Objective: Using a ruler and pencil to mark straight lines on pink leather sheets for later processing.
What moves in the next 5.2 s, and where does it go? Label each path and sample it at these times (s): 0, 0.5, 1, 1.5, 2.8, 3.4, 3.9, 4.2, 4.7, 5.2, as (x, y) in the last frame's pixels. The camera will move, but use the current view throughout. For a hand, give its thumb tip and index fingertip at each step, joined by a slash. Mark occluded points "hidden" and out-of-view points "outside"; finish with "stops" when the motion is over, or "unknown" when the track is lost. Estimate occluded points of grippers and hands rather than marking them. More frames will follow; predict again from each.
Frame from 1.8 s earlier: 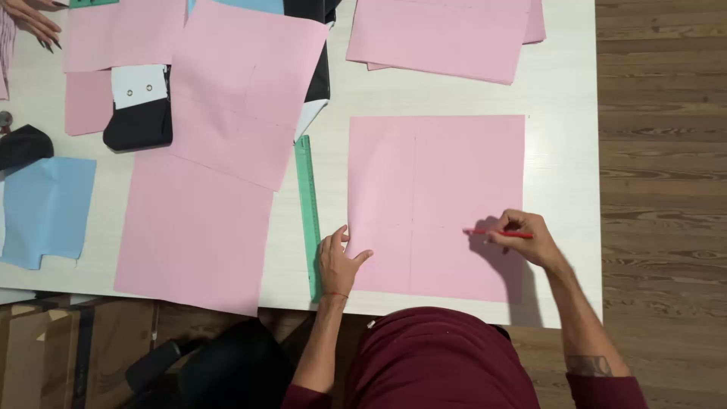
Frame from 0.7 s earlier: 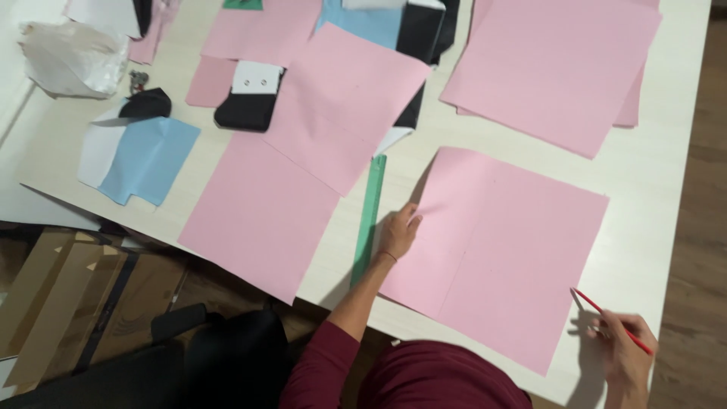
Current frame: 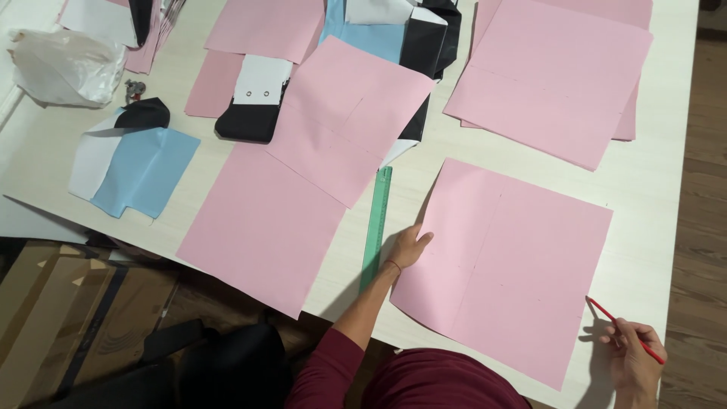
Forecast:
red pencil: (626, 331) (637, 332) (637, 345) (647, 353) (656, 369) (652, 365) (632, 337) (659, 341) (598, 187) (580, 197)
pink leather sheet: (508, 269) (498, 269) (417, 190) (346, 141) (340, 137) stops
pink leather sheet: (550, 80) (550, 80) (550, 80) (550, 80) (550, 80) (550, 80) (552, 92) (556, 122) (519, 304) (509, 308)
left hand: (430, 235)/(423, 240) (422, 236)/(414, 243) (339, 172)/(343, 165) (366, 186)/(368, 185) (520, 168)/(526, 137) (524, 158)/(543, 153) (523, 159)/(521, 163) (523, 215)/(525, 219) (496, 374)/(488, 370) (487, 375)/(500, 369)
right hand: (625, 319)/(629, 323) (642, 322)/(644, 322) (640, 330)/(639, 332) (651, 340)/(650, 341) (662, 360)/(663, 357) (662, 355)/(657, 352) (638, 327)/(636, 324) (666, 333)/(667, 326) (592, 182)/(583, 145) (563, 183)/(555, 158)

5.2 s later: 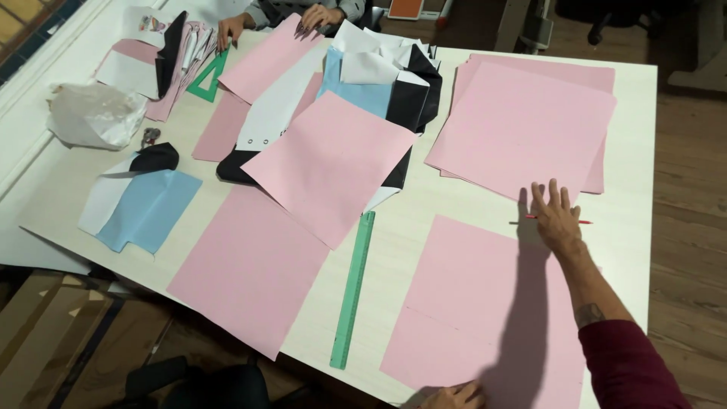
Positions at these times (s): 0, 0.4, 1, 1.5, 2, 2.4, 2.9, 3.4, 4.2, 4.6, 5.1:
red pencil: (559, 219) (567, 224) outside (559, 397) (561, 392) (563, 384) (566, 389) (509, 369) (586, 399) (591, 398) (591, 402)
green straight ruler: (353, 289) (353, 289) (345, 274) (456, 315) (498, 356) (500, 360) (500, 362) (508, 320) (497, 350) (489, 353) (484, 350)
pink leather sheet: (486, 324) (492, 309) stops
left hand: (472, 401)/(485, 394) (474, 401)/(472, 387) (343, 312)/(331, 290) (402, 337)/(389, 325) (450, 360)/(454, 334) (442, 395)/(445, 363) (443, 400)/(440, 347) (453, 400)/(459, 392) (404, 334)/(396, 310) stops
right hand: (542, 206)/(534, 183) (554, 213)/(542, 187) (567, 384)/(587, 378) (528, 375)/(556, 343) (531, 391)/(522, 358) (528, 379)/(524, 352) (527, 384)/(533, 363) (481, 359)/(484, 358) (558, 368)/(596, 366) (550, 382)/(589, 382) (549, 380)/(587, 384)

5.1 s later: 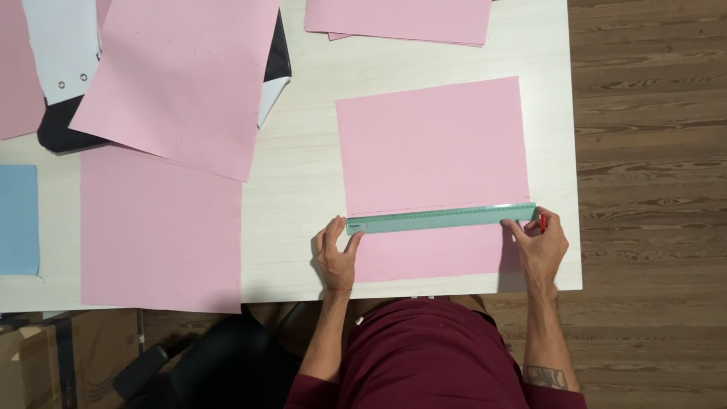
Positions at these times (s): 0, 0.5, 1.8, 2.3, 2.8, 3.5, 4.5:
red pencil: (542, 225) (546, 227) (544, 225) (546, 225) (547, 224) (548, 229) (564, 233)
green straight ruler: (441, 218) (440, 218) (440, 217) (440, 217) (442, 217) (444, 222) (445, 244)
left hand: (361, 232)/(340, 217) (358, 233)/(336, 218) (359, 234)/(340, 219) (359, 233)/(340, 217) (362, 233)/(343, 219) (364, 240)/(344, 225) (367, 268)/(351, 251)
right hand: (503, 221)/(536, 211) (510, 224)/(534, 210) (510, 224)/(533, 207) (511, 226)/(535, 208) (512, 223)/(538, 205) (512, 228)/(537, 211) (559, 221)/(548, 224)

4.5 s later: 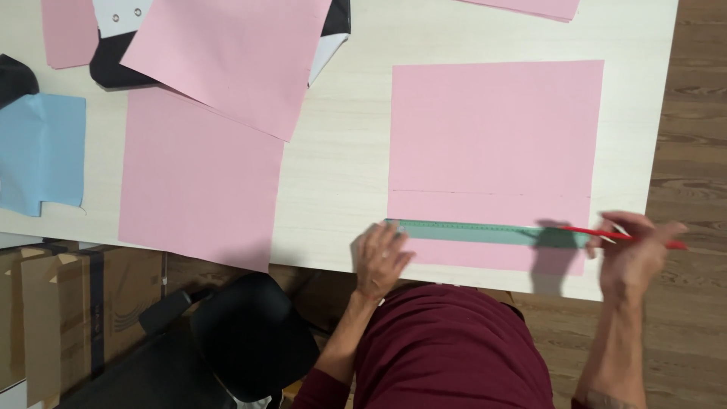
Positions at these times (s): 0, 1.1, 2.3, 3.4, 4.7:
red pencil: (625, 237) (499, 220) (545, 201) (561, 162) (503, 142)
green straight ruler: (491, 233) (485, 232) (492, 161) (481, 148) (489, 150)
left hand: (402, 247)/(388, 226) (430, 266)/(425, 238) (443, 207)/(431, 168) (438, 199)/(428, 157) (437, 197)/(429, 160)
right hand: (622, 224)/(607, 225) (479, 221)/(486, 221) (541, 171)/(534, 159) (564, 139)/(551, 142) (478, 145)/(487, 145)

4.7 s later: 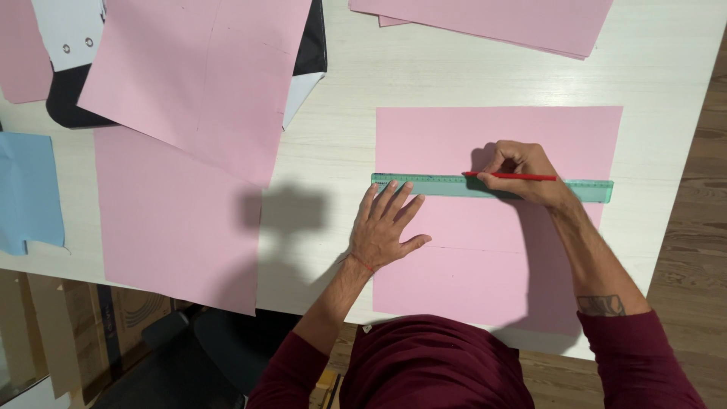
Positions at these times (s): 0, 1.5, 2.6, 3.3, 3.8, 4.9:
red pencil: (509, 176) (607, 258) (581, 193) (487, 119) (478, 191) (415, 226)
green straight ruler: (492, 187) (446, 196) (447, 195) (446, 199) (446, 199) (321, 175)
left hand: (431, 237)/(422, 197) (447, 218)/(448, 135) (444, 219)/(449, 135) (444, 223)/(449, 137) (445, 224)/(450, 138) (385, 255)/(376, 186)
right hand: (480, 178)/(490, 178) (587, 234)/(597, 237) (559, 171)/(575, 173) (474, 108)/(486, 108) (469, 185)/(473, 183) (403, 227)/(413, 221)

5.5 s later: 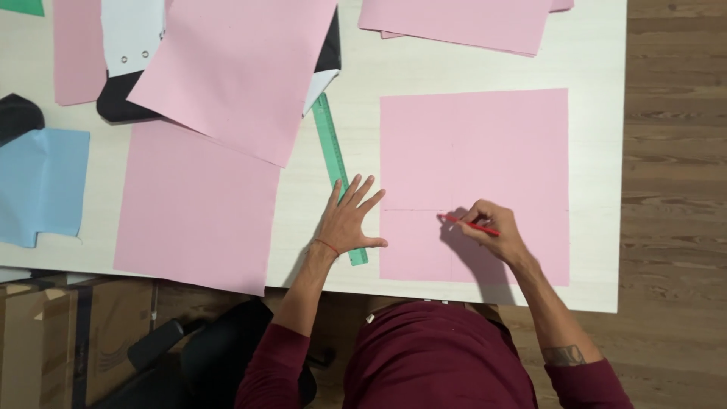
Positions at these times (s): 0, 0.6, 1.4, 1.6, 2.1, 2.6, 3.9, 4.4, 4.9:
red pencil: (468, 224) (528, 218) (602, 227) (572, 233) (595, 233) (579, 231) (570, 220) stops
pink leather sheet: (475, 187) (475, 187) (469, 185) (476, 183) (318, 69) (238, 44) (230, 137) (199, 189) (116, 131)
left hand: (387, 248)/(383, 192) (388, 246)/(383, 190) (391, 222)/(377, 189) (399, 191)/(390, 188) (221, 90)/(218, 82) (225, 124)/(227, 132) (178, 184)/(184, 177) (141, 170)/(152, 169) (31, 96)/(47, 101)
right hand: (463, 225)/(468, 223) (514, 217)/(520, 216) (594, 221)/(601, 225) (568, 226)/(576, 233) (598, 223)/(600, 240) (581, 219)/(584, 233) (565, 209)/(570, 207) (566, 200)/(566, 192) (568, 207)/(569, 198)

